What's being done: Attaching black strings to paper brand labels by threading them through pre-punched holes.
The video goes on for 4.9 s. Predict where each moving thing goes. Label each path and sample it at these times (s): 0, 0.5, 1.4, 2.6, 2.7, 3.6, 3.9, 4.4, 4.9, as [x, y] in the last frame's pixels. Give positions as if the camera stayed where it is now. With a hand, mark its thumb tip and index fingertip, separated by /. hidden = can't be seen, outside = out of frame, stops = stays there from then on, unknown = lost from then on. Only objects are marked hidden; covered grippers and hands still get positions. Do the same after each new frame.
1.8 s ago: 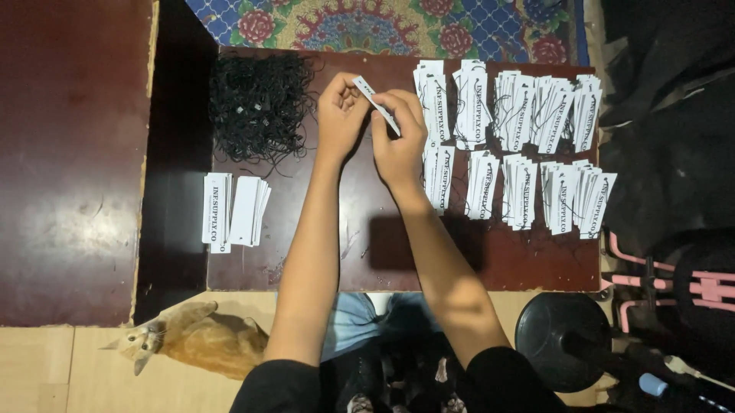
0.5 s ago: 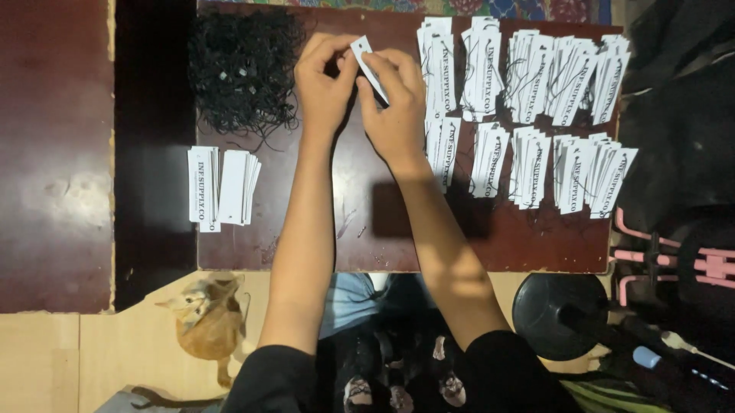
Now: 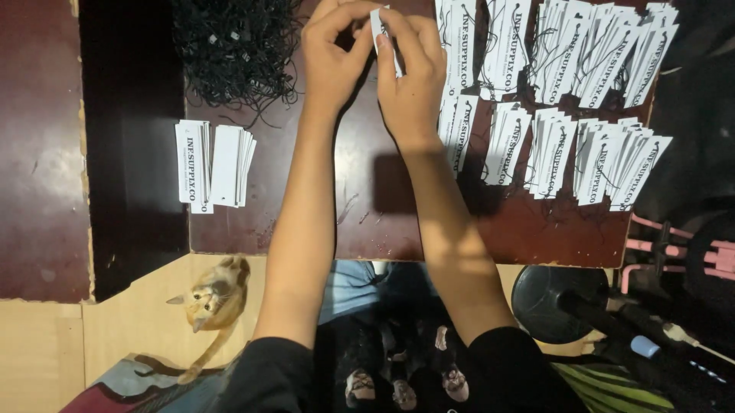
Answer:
white paper brand label: [385, 41] [384, 65] [363, 16] [368, 13] [368, 15] [453, 2] outside [508, 19] [506, 42]
black string: hidden [389, 33] [366, 20] [367, 6] [367, 8] [457, 22] [484, 19] hidden hidden
left hand: [372, 19]/[384, 13] [381, 28]/[398, 27] outside outside outside outside outside outside outside/[301, 12]
right hand: [387, 34]/[381, 12] [401, 33]/[396, 30] [383, 60]/[379, 66] [376, 43]/[382, 19] [374, 43]/[383, 23] [435, 27]/[450, 9] [464, 34]/[478, 36] [448, 43]/[466, 44] [336, 53]/[335, 35]

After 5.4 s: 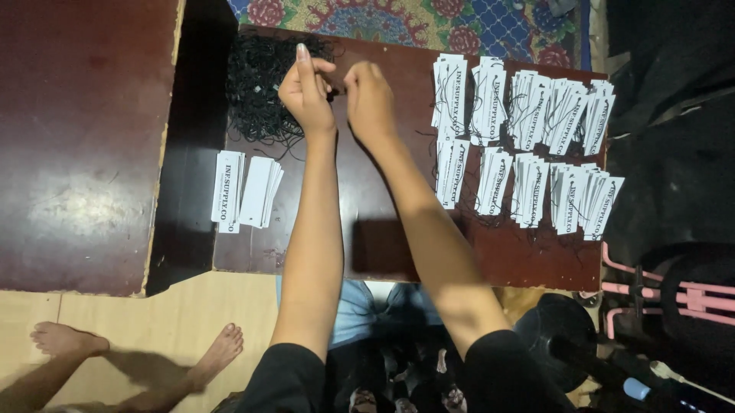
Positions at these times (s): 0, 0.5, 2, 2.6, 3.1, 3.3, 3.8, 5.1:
black string: [339, 88] [367, 67] [387, 88] [405, 92] [387, 100] [373, 101] [362, 102] [377, 125]
left hand: [301, 53]/[333, 70] [340, 55]/[361, 87] [375, 66]/[387, 95] [399, 92]/[391, 130] [382, 77]/[375, 99] [366, 74]/[364, 96] [353, 73]/[355, 89] [378, 91]/[362, 108]
right hand: [356, 80]/[351, 84] [379, 57]/[376, 40] [402, 72]/[400, 66] [417, 84]/[418, 81] [404, 96]/[398, 93] [387, 102]/[385, 97] [368, 109]/[368, 119] [315, 159]/[304, 143]

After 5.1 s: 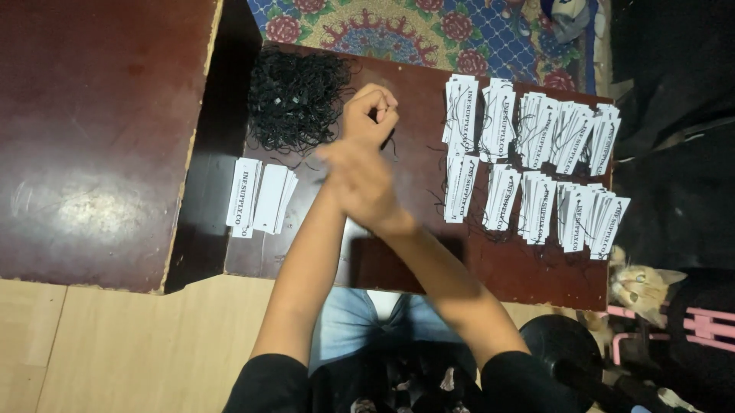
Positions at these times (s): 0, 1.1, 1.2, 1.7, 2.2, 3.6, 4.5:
white paper brand label: [270, 197] [411, 124] [412, 124] [404, 125] [402, 126] [402, 124] [410, 122]
black string: [392, 138] [396, 111] [396, 112] [390, 107] [388, 105] [389, 105] [389, 130]
left hand: [394, 106]/[378, 122] [398, 106]/[386, 118] [398, 104]/[385, 117] [393, 105]/[383, 115] [392, 104]/[384, 109] [390, 106]/[377, 117] [390, 98]/[392, 90]
right hand: [334, 167]/[324, 151] [411, 124]/[420, 104] [410, 123]/[421, 104] [404, 124]/[412, 105] [400, 124]/[409, 105] [402, 124]/[406, 107] [408, 122]/[418, 103]

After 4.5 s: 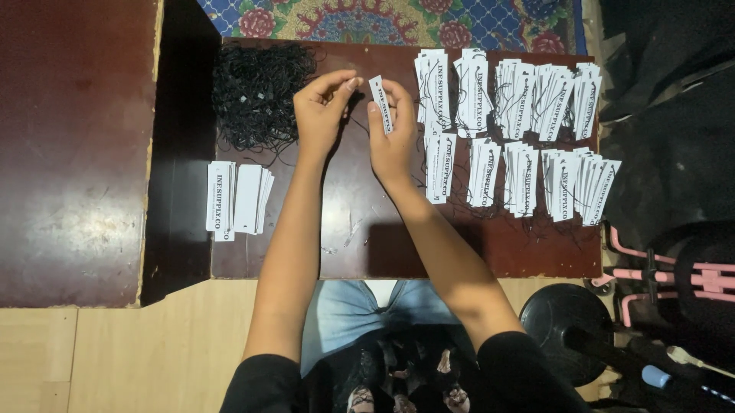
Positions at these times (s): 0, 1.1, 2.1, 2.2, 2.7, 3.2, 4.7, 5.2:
white paper brand label: [382, 104] [375, 108] [362, 127] [367, 124] [380, 116] [381, 115] [356, 102] [348, 96]
black string: [357, 115] [360, 104] [370, 103] [369, 103] [365, 127] [365, 128] [357, 104] [352, 99]
left hand: [353, 82]/[355, 73] [368, 96]/[367, 92] [368, 98]/[376, 100] [373, 100]/[380, 96] [372, 100]/[377, 95] [368, 97]/[375, 95] [344, 77]/[343, 79] [330, 72]/[328, 76]
right hand: [375, 105]/[383, 83] [372, 104]/[369, 88] [381, 103]/[380, 108] [381, 102]/[380, 104] [372, 102]/[370, 94] [376, 103]/[374, 92] [352, 118]/[362, 112] [351, 121]/[355, 109]

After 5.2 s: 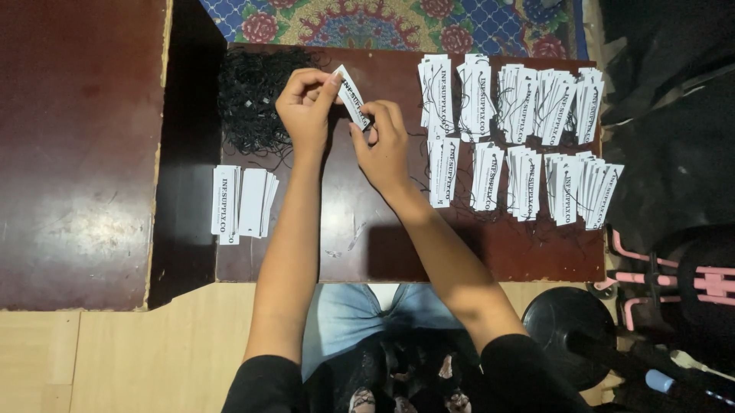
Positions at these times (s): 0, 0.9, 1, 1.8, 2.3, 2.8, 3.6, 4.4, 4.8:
white paper brand label: [353, 100] [506, 124] [535, 139] [512, 176] [492, 175] stops
black string: [356, 103] [500, 142] [531, 154] hidden hidden hidden hidden hidden hidden
black string: hidden hidden hidden hidden hidden hidden [329, 125] [348, 118] [367, 107]
left hand: [335, 77]/[332, 80] [368, 87]/[364, 94] [367, 86]/[364, 94] [368, 85]/[363, 101] [346, 76]/[346, 95] [286, 67]/[299, 85] [278, 65]/[297, 84] [335, 81]/[342, 90] [337, 79]/[322, 115]
right hand: [355, 125]/[360, 113] [483, 152]/[497, 145] [513, 165]/[530, 161] [498, 200]/[512, 196] [485, 189]/[495, 193] [392, 188]/[396, 176] [345, 131]/[340, 132] [365, 113]/[360, 120] [402, 108]/[395, 109]

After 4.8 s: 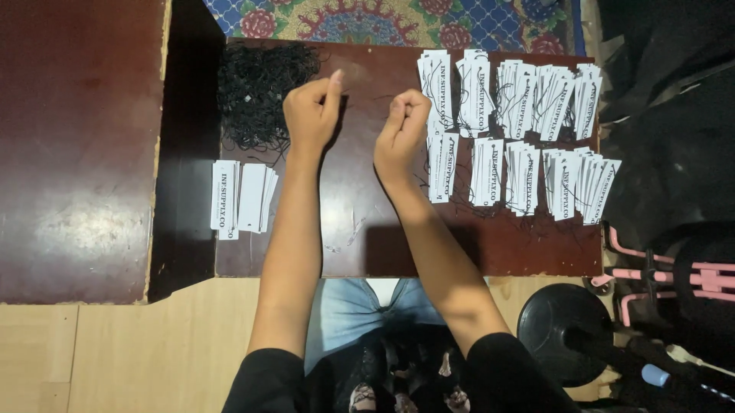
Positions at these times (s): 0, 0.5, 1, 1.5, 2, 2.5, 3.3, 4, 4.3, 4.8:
white paper brand label: [252, 196] [252, 196] [252, 196] [252, 196] [252, 196] [252, 196] [249, 203] [249, 200] [298, 131] [361, 99]
black string: [367, 103] [372, 95] [377, 101] [375, 98] [354, 98] [375, 117] [369, 114] [368, 113] [385, 119] [346, 82]
left hand: [338, 75]/[323, 111] [365, 94]/[372, 83] [373, 106]/[381, 95] [372, 95]/[371, 90] [344, 80]/[344, 74] [355, 81]/[355, 76] [343, 77]/[343, 67] [341, 74]/[341, 67] [352, 81]/[352, 72] [356, 82]/[354, 69]
right hand: [403, 103]/[396, 105] [386, 96]/[386, 84] [396, 92]/[391, 84] [392, 94]/[389, 83] [366, 107]/[359, 101] [282, 179]/[263, 182] [256, 182]/[257, 196] [259, 176]/[252, 183] [330, 130]/[309, 128] [375, 113]/[369, 95]

